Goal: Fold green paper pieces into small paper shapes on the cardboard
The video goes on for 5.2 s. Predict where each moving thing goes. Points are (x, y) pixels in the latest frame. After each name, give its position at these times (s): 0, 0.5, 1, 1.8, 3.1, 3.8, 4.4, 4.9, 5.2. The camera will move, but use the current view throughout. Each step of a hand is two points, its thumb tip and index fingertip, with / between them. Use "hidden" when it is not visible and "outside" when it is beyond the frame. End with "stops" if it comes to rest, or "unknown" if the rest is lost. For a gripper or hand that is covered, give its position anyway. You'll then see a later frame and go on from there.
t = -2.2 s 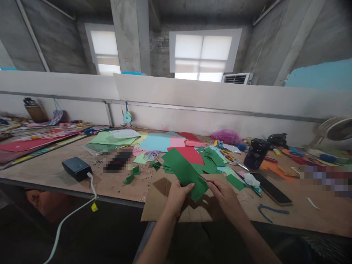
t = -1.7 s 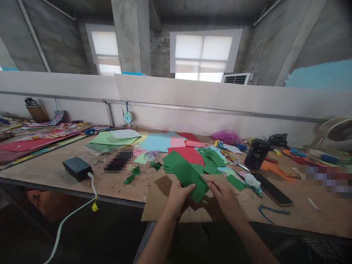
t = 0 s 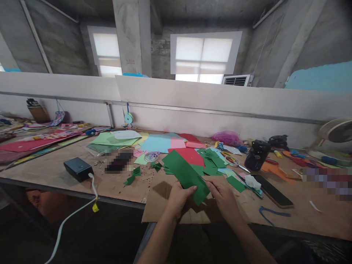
left hand: (199, 187)/(197, 180) (200, 187)/(198, 181) (199, 188)/(198, 181) (199, 188)/(199, 181) (202, 190)/(200, 182) (202, 191)/(202, 183) stops

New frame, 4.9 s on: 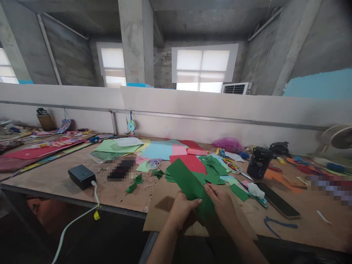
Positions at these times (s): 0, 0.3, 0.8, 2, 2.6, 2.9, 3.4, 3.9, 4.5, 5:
green paper sheet: (191, 188) (191, 188) (191, 188) (195, 192) (196, 193) (196, 193) (196, 193) (197, 196) (199, 197) (191, 189)
small craft knife: (204, 186) (204, 185) (204, 186) (205, 185) (205, 185) (205, 184) (205, 184) (206, 185) (216, 187) (208, 185)
left hand: (204, 200)/(204, 191) (205, 201)/(204, 190) (206, 202)/(204, 190) (195, 188)/(197, 187) (196, 188)/(199, 187) (196, 188)/(198, 188) (195, 188)/(198, 187) (198, 190)/(200, 187) (195, 188)/(198, 188) (190, 184)/(190, 180)
right hand: (206, 185)/(202, 189) (206, 185)/(202, 189) (206, 185)/(201, 190) (207, 187)/(202, 188) (207, 186)/(201, 184) (207, 185)/(201, 184) (208, 185)/(202, 186) (207, 185)/(201, 188) (215, 187)/(213, 187) (220, 208)/(206, 190)

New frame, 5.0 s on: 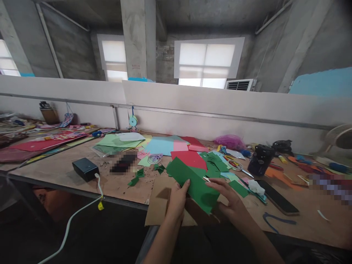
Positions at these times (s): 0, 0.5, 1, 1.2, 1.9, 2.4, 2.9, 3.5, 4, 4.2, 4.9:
green paper sheet: (193, 184) (189, 176) (190, 175) (190, 174) (188, 174) (187, 175) (186, 174) (193, 175) (200, 173) (200, 176) (199, 179)
small craft knife: (209, 180) (211, 181) (213, 182) (213, 182) (212, 182) (214, 183) stops
left hand: (191, 179)/(191, 175) (198, 186)/(200, 185) (197, 183)/(200, 185) (200, 186)/(201, 186) (202, 189)/(200, 186) (200, 186)/(198, 184) (199, 186)/(197, 183) (204, 190)/(202, 190) (204, 188)/(204, 191) (204, 188)/(203, 192) (200, 187)/(199, 186)
right hand: (221, 202)/(207, 185) (211, 196)/(207, 193) (208, 186)/(210, 189) (208, 186)/(210, 189) (208, 185)/(212, 189) (209, 186)/(210, 187) (212, 185)/(214, 192) (207, 190)/(209, 192) (211, 188)/(209, 189) (211, 188)/(209, 189) (208, 190)/(212, 195)

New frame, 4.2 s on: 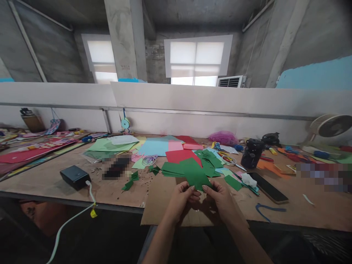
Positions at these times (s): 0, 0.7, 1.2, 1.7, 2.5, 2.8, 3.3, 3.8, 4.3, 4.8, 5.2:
green paper sheet: (194, 175) (193, 177) (195, 180) (201, 185) (206, 187) (207, 193) (207, 196) (211, 196) (212, 195) (211, 194) (204, 184)
left hand: (198, 186)/(197, 190) (194, 185)/(193, 185) (193, 187)/(192, 187) (196, 185)/(195, 190) (197, 188)/(196, 194) (197, 187)/(196, 195) (198, 187)/(196, 195) (196, 185)/(196, 196) (199, 186)/(197, 196) (197, 186)/(196, 196) (190, 181)/(190, 191)

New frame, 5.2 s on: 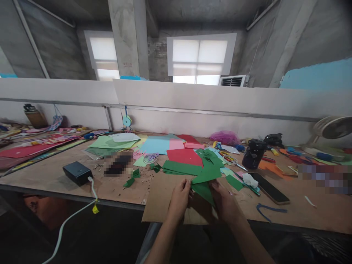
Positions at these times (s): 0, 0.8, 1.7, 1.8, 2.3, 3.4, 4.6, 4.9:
left hand: (192, 180)/(191, 189) (198, 184)/(197, 191) (197, 184)/(195, 190) (197, 184)/(195, 190) (194, 181)/(195, 191) (197, 183)/(196, 191) (200, 187)/(196, 193) (200, 187)/(199, 194)
right hand: (211, 183)/(204, 175) (210, 183)/(207, 184) (210, 180)/(206, 181) (205, 183)/(203, 181) stops

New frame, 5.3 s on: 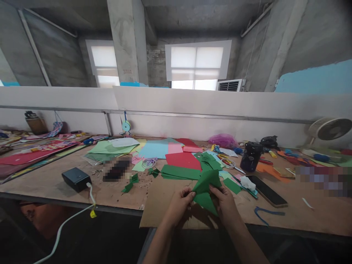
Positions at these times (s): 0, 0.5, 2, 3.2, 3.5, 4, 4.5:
green paper sheet: (207, 188) (204, 202) (204, 183) (202, 183) (203, 181) (198, 173) (206, 177)
small craft knife: hidden hidden hidden hidden hidden (205, 182) (223, 193)
left hand: (198, 192)/(194, 199) (197, 198)/(193, 203) (191, 186)/(192, 194) (194, 188)/(195, 194) (193, 188)/(191, 196) (189, 184)/(190, 189) (189, 193)/(192, 181)
right hand: (209, 185)/(208, 184) (201, 190)/(194, 189) (200, 186)/(198, 188) (207, 181)/(206, 186) (201, 187)/(202, 191) (208, 181)/(207, 180) (198, 184)/(201, 195)

